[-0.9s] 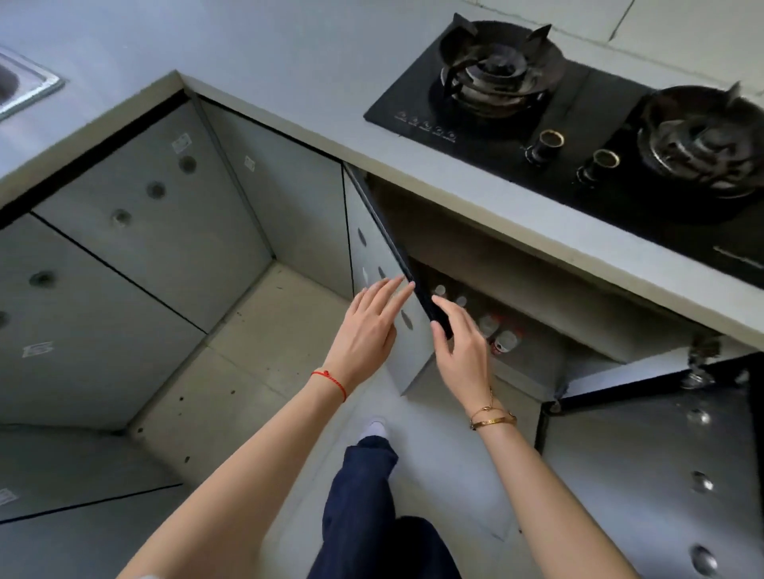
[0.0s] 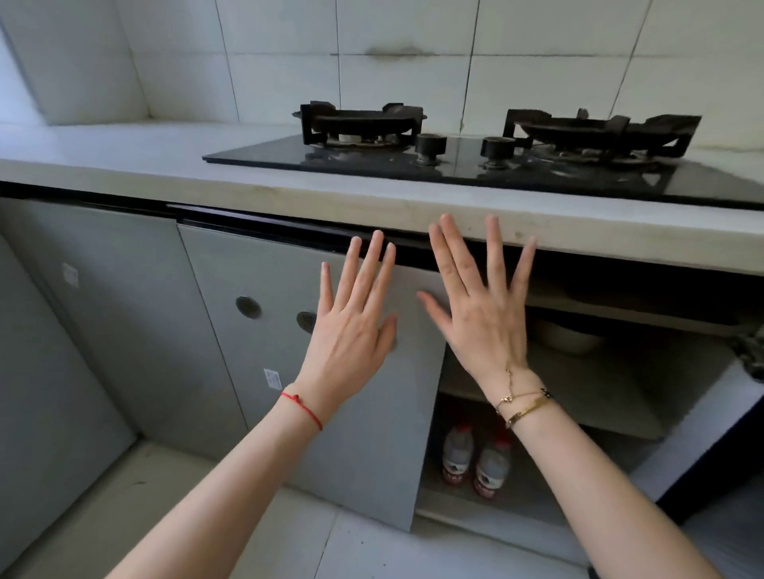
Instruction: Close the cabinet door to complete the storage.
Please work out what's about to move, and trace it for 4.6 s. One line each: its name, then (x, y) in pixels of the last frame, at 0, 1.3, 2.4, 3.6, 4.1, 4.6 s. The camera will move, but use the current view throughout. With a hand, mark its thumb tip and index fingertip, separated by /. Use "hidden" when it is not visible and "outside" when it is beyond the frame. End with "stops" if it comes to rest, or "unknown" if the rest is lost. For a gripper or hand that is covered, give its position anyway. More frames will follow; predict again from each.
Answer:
grey cabinet door with three vents: (722, 507) (722, 507) outside (610, 523) (589, 436) (597, 422)
left hand: (386, 314)/(383, 248) (397, 409)/(393, 336) unknown
right hand: (427, 286)/(447, 227) (461, 402)/(492, 344) unknown

